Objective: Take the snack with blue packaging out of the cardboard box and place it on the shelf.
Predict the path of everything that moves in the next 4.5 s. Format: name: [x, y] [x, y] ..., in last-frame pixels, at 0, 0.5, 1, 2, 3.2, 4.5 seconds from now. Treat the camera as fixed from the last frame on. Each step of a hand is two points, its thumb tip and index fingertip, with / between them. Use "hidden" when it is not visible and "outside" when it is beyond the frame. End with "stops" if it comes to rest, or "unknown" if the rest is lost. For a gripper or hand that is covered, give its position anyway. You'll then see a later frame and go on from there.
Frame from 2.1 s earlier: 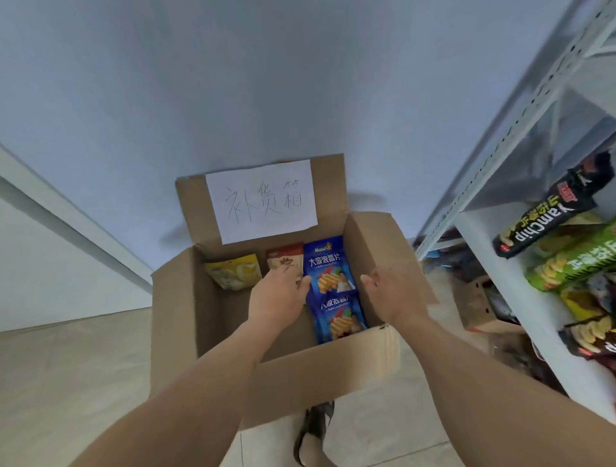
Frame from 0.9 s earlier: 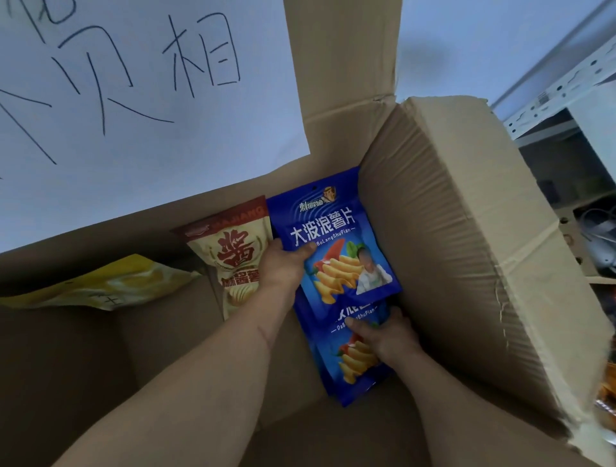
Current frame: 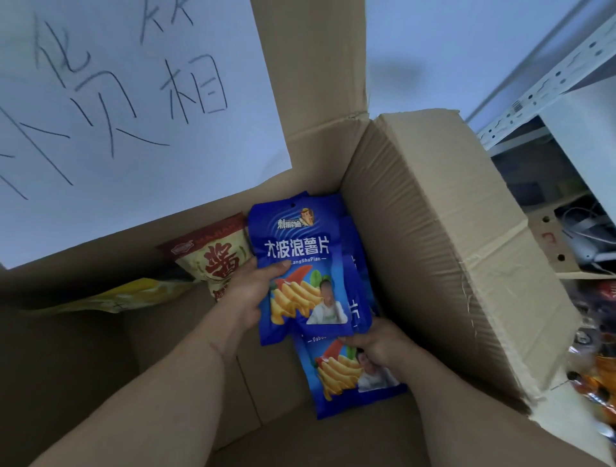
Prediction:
blue wavy potato chip bag: [301, 270] [208, 360] hidden hidden hidden hidden
blue wavy potato chip bag: [345, 354] [403, 337] hidden hidden hidden hidden
left hand: [295, 267]/[287, 261] [191, 315]/[208, 292] unknown
right hand: [338, 339]/[345, 337] [388, 343]/[400, 339] unknown

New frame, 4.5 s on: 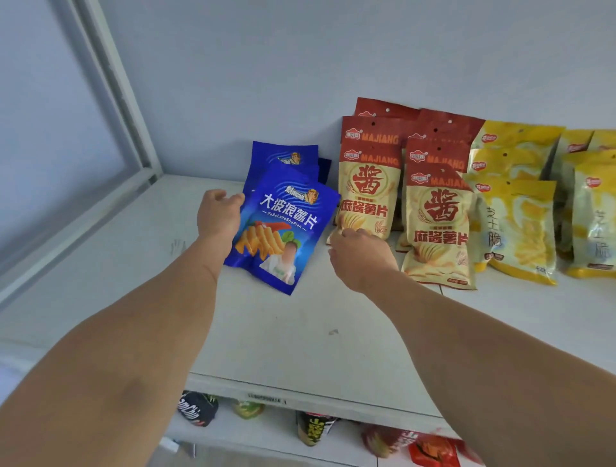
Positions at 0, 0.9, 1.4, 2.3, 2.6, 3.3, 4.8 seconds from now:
blue wavy potato chip bag: [282, 227] [326, 213] stops
blue wavy potato chip bag: hidden hidden hidden outside outside outside [299, 391]
left hand: [238, 193]/[224, 192] outside unknown
right hand: [334, 245]/[334, 238] outside outside outside outside outside [322, 384]/[325, 402]

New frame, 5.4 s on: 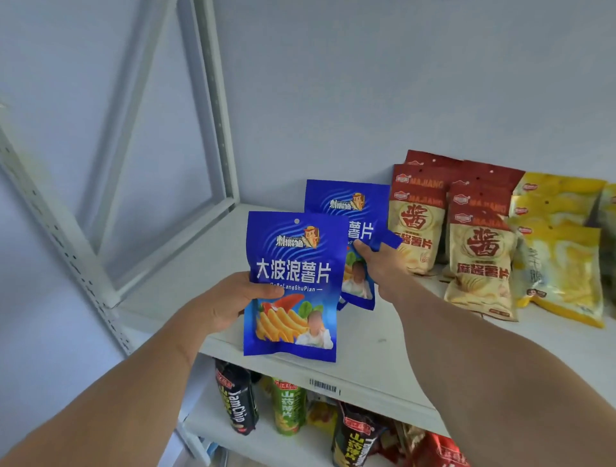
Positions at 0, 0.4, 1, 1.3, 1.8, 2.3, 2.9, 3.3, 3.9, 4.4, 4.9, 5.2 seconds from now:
blue wavy potato chip bag: [294, 286] [291, 271] [312, 279] [327, 271] [337, 276] [359, 305] stops
blue wavy potato chip bag: [348, 239] [341, 242] [346, 220] stops
left hand: [287, 296]/[288, 280] [286, 273]/[282, 267] [307, 267]/[302, 262] [323, 263]/[318, 255] [318, 260]/[290, 254] outside unknown
right hand: [354, 238]/[361, 248] [340, 248]/[352, 254] [372, 246]/[368, 265] [370, 275]/[375, 290] [388, 305]/[395, 312] outside outside outside outside outside outside unknown

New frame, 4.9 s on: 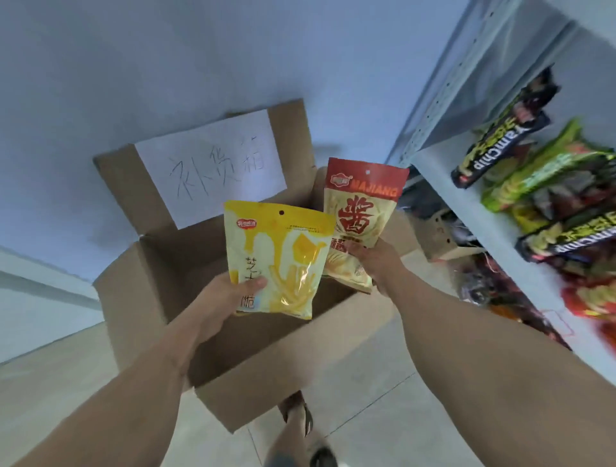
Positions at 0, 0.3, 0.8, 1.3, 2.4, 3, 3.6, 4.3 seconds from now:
yellow cheese crisp bag: [276, 259] [522, 408] hidden hidden outside outside outside outside
red and cream sesame chip bag: [357, 223] [535, 242] outside outside outside outside outside outside
left hand: [270, 280]/[270, 272] [431, 390]/[393, 315] outside outside outside outside outside outside
right hand: [343, 245]/[348, 239] [515, 280]/[521, 278] outside outside outside outside outside outside

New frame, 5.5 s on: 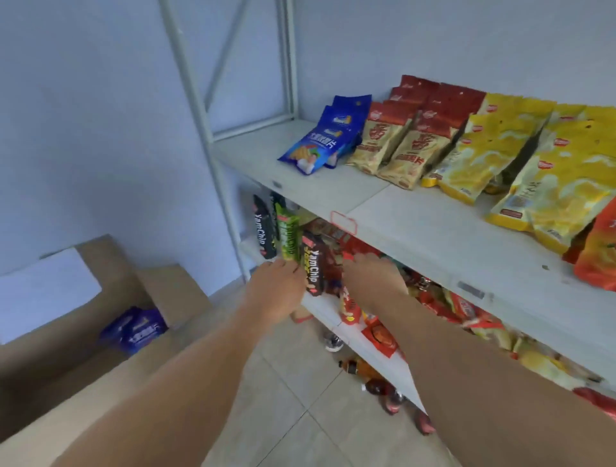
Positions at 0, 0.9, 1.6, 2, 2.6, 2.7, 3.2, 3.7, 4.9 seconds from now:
blue wavy potato chip bag: [145, 329] [145, 329] [142, 334] [149, 348] [117, 387] [109, 389] [65, 350] [62, 311] [247, 166]
blue wavy potato chip bag: [120, 326] [120, 326] [120, 326] [120, 326] [128, 338] [126, 334] [96, 296] [92, 243] [291, 127]
left hand: [289, 295]/[287, 291] [51, 328]/[53, 333] [141, 336]/[128, 338] [144, 351]/[145, 353] [112, 382]/[116, 389] [104, 385]/[109, 392] [58, 352]/[66, 352] [45, 305]/[64, 303] [236, 149]/[249, 159]
right hand: [356, 273]/[348, 265] [97, 308]/[105, 310] [146, 323]/[161, 318] [147, 321]/[162, 321] [131, 343]/[152, 344] [133, 342]/[145, 341] [116, 309]/[125, 305] [136, 255]/[155, 254] [306, 146]/[315, 154]

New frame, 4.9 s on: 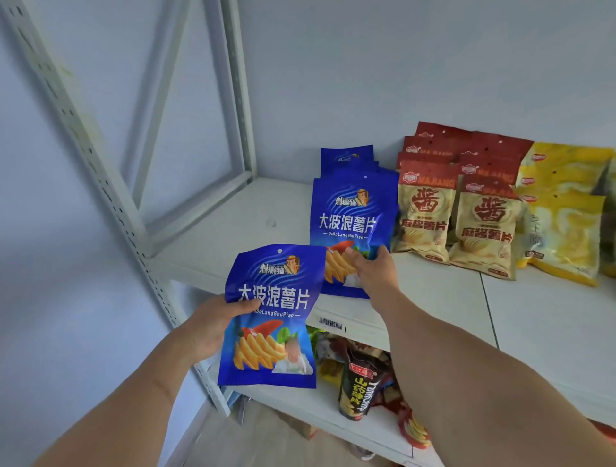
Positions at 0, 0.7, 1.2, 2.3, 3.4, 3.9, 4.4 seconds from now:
blue wavy potato chip bag: [392, 184] [392, 184] [392, 184] [392, 184] [377, 162] [372, 154] [385, 158]
blue wavy potato chip bag: [346, 159] [346, 159] [346, 159] [346, 159] [346, 159] [346, 159] [348, 124]
blue wavy potato chip bag: [358, 167] [358, 167] [358, 167] [358, 167] [351, 155] [350, 160] [355, 164]
blue wavy potato chip bag: [272, 316] [301, 249] [327, 247] [336, 248] [333, 230] [335, 233] [335, 236]
blue wavy potato chip bag: [350, 236] [360, 214] [363, 182] [337, 182] [338, 163] stops
left hand: [266, 308]/[266, 295] [293, 232]/[296, 233] [320, 216]/[316, 224] [317, 204]/[306, 219] [330, 198]/[325, 201] [319, 185]/[313, 191] [319, 155]/[341, 174]
right hand: [348, 246]/[360, 253] [352, 221]/[366, 228] [386, 219]/[384, 235] [353, 222]/[383, 218] [339, 200]/[358, 203] [347, 189]/[373, 194] [347, 194]/[371, 193]

